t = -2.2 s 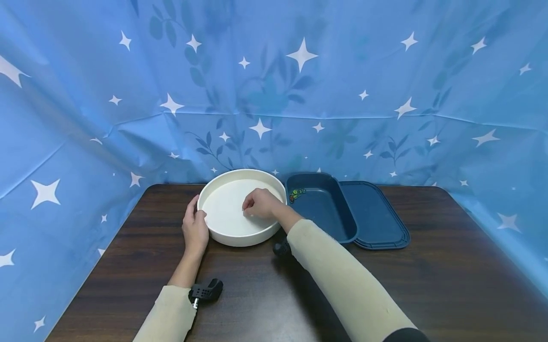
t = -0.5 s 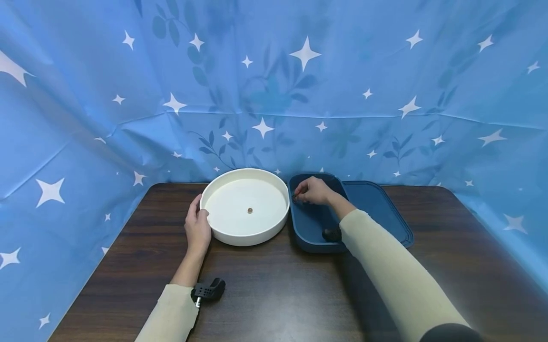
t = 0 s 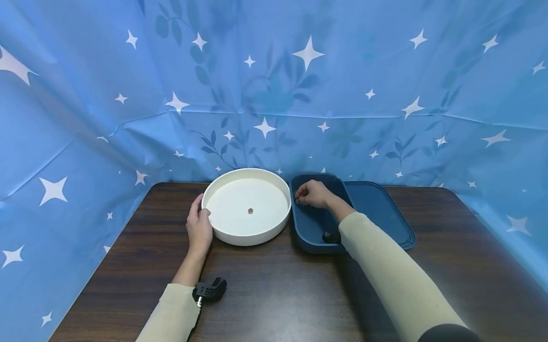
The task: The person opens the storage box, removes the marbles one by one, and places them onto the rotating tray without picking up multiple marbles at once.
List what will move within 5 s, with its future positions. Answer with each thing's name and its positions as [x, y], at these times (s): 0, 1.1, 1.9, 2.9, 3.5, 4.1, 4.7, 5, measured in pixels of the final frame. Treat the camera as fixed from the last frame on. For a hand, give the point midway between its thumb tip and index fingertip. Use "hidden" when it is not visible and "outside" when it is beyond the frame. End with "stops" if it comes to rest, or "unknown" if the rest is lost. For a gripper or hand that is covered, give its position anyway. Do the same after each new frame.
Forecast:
reddish-brown glass marble: [297, 198] [298, 195] [278, 198] [267, 213] [273, 225] stops
right hand: [302, 200] [303, 190] [270, 191] [259, 206] [263, 195] [297, 185] [303, 200] [303, 204]

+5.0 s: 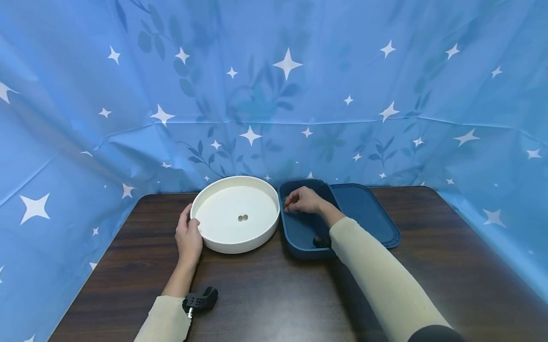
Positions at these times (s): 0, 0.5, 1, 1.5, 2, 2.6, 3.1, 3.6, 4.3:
reddish-brown glass marble: hidden [286, 208] [287, 201] [267, 192] [243, 205] [242, 216] [242, 221] [243, 223] [245, 225]
right hand: [291, 208] [290, 209] [291, 201] [270, 193] [246, 206] [246, 215] [245, 222] [246, 222] [249, 211]

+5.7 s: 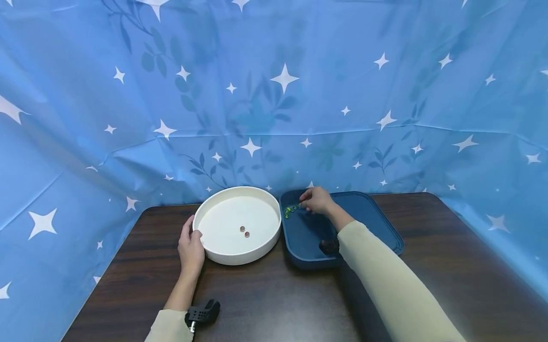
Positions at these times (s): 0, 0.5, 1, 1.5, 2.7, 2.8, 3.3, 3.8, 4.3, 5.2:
pale blue-green glass marble: hidden [298, 206] [296, 207] [288, 202] [244, 217] [243, 217] [243, 221] [239, 230] stops
right hand: [304, 203] [303, 207] [303, 209] [296, 201] [252, 216] [252, 217] [252, 222] [250, 213] [274, 193] [297, 208]

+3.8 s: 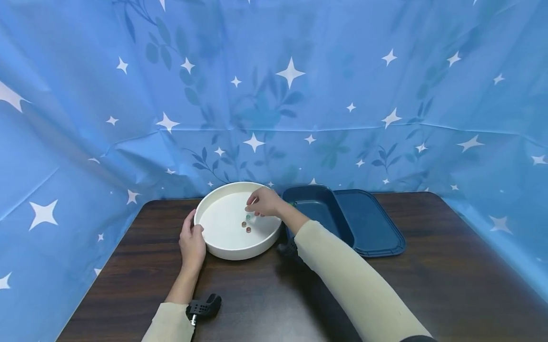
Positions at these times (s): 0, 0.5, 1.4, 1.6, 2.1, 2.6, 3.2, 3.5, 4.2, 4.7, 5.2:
pale blue-green glass marble: hidden hidden [290, 204] [290, 204] [291, 205] [287, 200] [258, 206] [248, 208] [244, 215] [247, 220] [247, 220]
right hand: [252, 209] [276, 190] [299, 205] [298, 206] [301, 208] [297, 199] [270, 202] [260, 205] [251, 217] [250, 209] [278, 187]

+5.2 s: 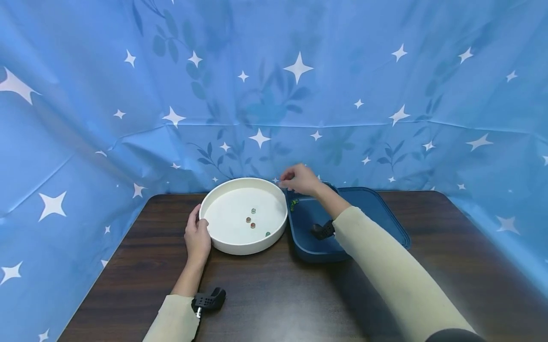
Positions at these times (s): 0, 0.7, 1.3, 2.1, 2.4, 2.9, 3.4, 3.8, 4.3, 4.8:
pale blue-green glass marble: hidden hidden [298, 201] [297, 203] [298, 203] [291, 193] [267, 197] [255, 205] [253, 214] [251, 216]
right hand: [283, 183] [305, 199] [301, 202] [303, 205] [304, 205] [295, 195] [271, 198] [259, 206] [257, 215] [256, 216]

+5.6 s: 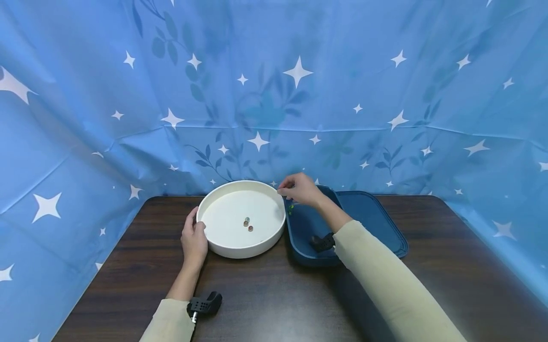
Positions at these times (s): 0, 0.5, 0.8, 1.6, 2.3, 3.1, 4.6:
yellow-green glass marble: hidden hidden [293, 206] [292, 209] [290, 195] [255, 207] [253, 219]
right hand: [281, 191] [296, 198] [298, 203] [297, 209] [294, 196] [259, 207] [269, 200]

